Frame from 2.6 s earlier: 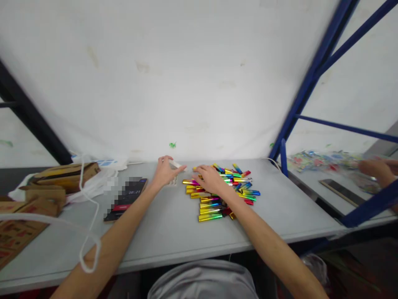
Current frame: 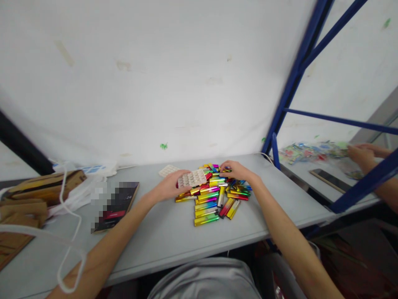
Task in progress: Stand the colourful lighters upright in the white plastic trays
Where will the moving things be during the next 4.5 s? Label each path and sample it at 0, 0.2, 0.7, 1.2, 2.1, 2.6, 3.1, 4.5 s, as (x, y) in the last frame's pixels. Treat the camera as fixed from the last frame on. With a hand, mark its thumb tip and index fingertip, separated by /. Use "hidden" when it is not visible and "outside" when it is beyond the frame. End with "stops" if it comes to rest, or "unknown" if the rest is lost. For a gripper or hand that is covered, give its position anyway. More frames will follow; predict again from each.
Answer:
blue and gold lighter: (225, 170) (226, 170) (224, 169) (214, 164) (205, 167) (200, 165) (195, 166) (182, 168)
left hand: (191, 187)/(191, 174) (188, 189)/(186, 170) (186, 184)/(183, 170) (192, 190)/(190, 173) (193, 190)/(190, 174) (192, 190)/(190, 173) (196, 191)/(192, 173) (188, 188)/(186, 175)
right hand: (220, 175)/(220, 173) (221, 175)/(220, 174) (220, 171)/(220, 170) (211, 160)/(215, 164) (199, 166)/(206, 173) (194, 165)/(196, 169) (192, 166)/(197, 171) (210, 170)/(211, 168)

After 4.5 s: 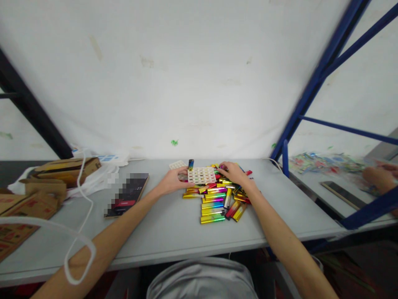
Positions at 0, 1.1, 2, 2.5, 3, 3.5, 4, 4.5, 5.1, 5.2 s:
white plastic tray: (201, 175) (202, 175) (203, 175) (203, 176) (202, 177) (201, 179) (202, 177) (189, 166) (166, 176) (168, 178)
blue and gold lighter: (191, 165) (192, 163) (193, 165) (193, 165) (195, 165) (196, 167) (196, 164) (177, 154) (154, 162) (158, 163)
blue and gold lighter: (223, 169) (218, 161) (216, 166) (214, 164) (204, 167) (200, 167) (195, 168) (177, 157) (154, 165) (157, 166)
left hand: (195, 185)/(194, 173) (195, 183)/(193, 168) (198, 184)/(195, 170) (197, 184)/(194, 171) (200, 185)/(197, 171) (201, 186)/(198, 173) (199, 184)/(196, 172) (181, 173)/(180, 163) (155, 181)/(154, 169) (157, 183)/(157, 171)
right hand: (218, 170)/(218, 169) (217, 157)/(214, 159) (215, 158)/(217, 172) (215, 156)/(210, 168) (203, 163)/(204, 168) (199, 167)/(202, 172) (203, 164)/(203, 167) (191, 188)/(193, 184) (191, 193)/(185, 185) (195, 192)/(190, 184)

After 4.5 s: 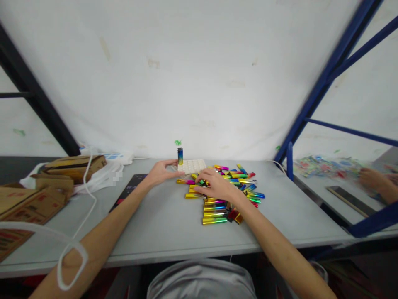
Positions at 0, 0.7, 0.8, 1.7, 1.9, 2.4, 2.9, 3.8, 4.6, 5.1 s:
white plastic tray: (192, 166) (169, 175) (171, 177) (194, 181) (198, 181) (200, 179) (197, 182) (195, 182) (204, 185) (205, 184)
blue and gold lighter: (180, 154) (158, 161) (162, 162) (183, 168) (188, 169) (189, 167) (186, 168) (185, 171) (193, 172) (194, 172)
blue and gold lighter: (180, 157) (157, 164) (161, 165) (183, 171) (188, 173) (188, 170) (186, 172) (185, 174) (193, 176) (194, 175)
pink and gold lighter: hidden hidden hidden hidden hidden hidden hidden (221, 179) (223, 172) (213, 162)
left hand: (184, 173)/(183, 163) (158, 180)/(158, 169) (161, 182)/(160, 170) unknown
right hand: (194, 188)/(196, 184) (194, 193)/(187, 185) (198, 192)/(192, 184) (215, 187)/(211, 179) (216, 187)/(213, 180) (214, 190)/(215, 183) (214, 190)/(217, 182) (215, 187)/(218, 184) (222, 163)/(221, 168) (207, 156)/(211, 167)

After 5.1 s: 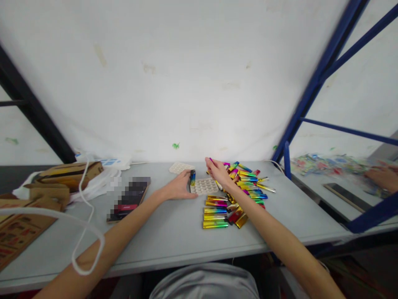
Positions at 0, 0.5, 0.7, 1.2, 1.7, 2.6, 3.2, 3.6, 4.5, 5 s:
white plastic tray: (205, 187) (203, 187) (203, 187) (201, 187) (196, 189) (203, 187) (199, 186) (204, 187) stops
pink and gold lighter: (212, 164) (213, 172) (213, 172) (204, 176) (197, 182) (191, 181) (187, 181) (193, 181) stops
gold lighter: hidden hidden hidden hidden hidden (219, 181) (214, 170) (209, 176) (211, 173) (207, 174)
left hand: (197, 196)/(197, 175) (197, 196)/(196, 176) (198, 196)/(196, 176) (197, 198)/(194, 180) (195, 198)/(192, 183) (192, 197)/(190, 182) (189, 197)/(189, 179) (194, 197)/(193, 181) stops
right hand: (206, 159)/(210, 169) (207, 170)/(212, 179) (206, 170)/(212, 179) (200, 175)/(204, 180) (194, 185)/(197, 185) (217, 178)/(219, 176) (212, 172)/(213, 172) (208, 169)/(211, 175) (208, 171)/(215, 181) (202, 175)/(207, 180)

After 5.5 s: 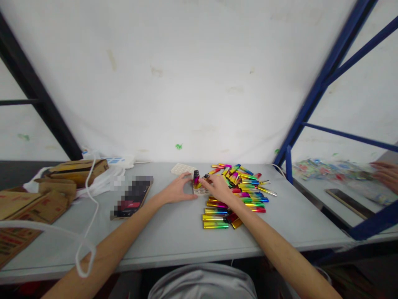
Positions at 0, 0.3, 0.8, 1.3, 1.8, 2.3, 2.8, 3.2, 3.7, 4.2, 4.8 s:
gold lighter: (205, 180) (200, 184) (197, 184) stops
pink and gold lighter: hidden hidden hidden hidden (221, 166) (222, 166) (222, 160) (214, 168) (211, 173) (212, 177) (203, 182)
right hand: (199, 180)/(204, 186) (196, 185)/(201, 185) (207, 178)/(210, 180) (221, 171)/(218, 168) (224, 166)/(223, 167) (224, 170)/(223, 167) (224, 159)/(222, 160) (212, 164)/(211, 166) (205, 171)/(207, 180) (206, 177)/(212, 184) (199, 182)/(205, 188)

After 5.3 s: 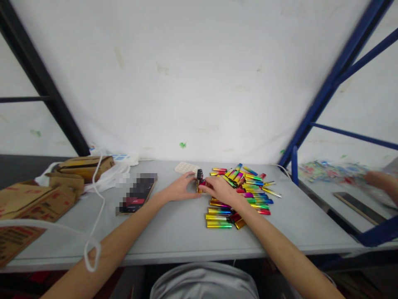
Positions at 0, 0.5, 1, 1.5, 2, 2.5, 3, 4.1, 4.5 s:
green and gold lighter: hidden hidden (231, 175) (227, 175) (219, 170) (217, 173) (215, 173) (218, 177) (215, 174)
right hand: (199, 188)/(205, 191) (219, 174)/(218, 173) (229, 180)/(230, 178) (224, 176)/(227, 174) (216, 169)/(216, 172) (214, 169)/(214, 174) (210, 172)/(216, 182) (216, 170)/(219, 183) (216, 167)/(208, 178)

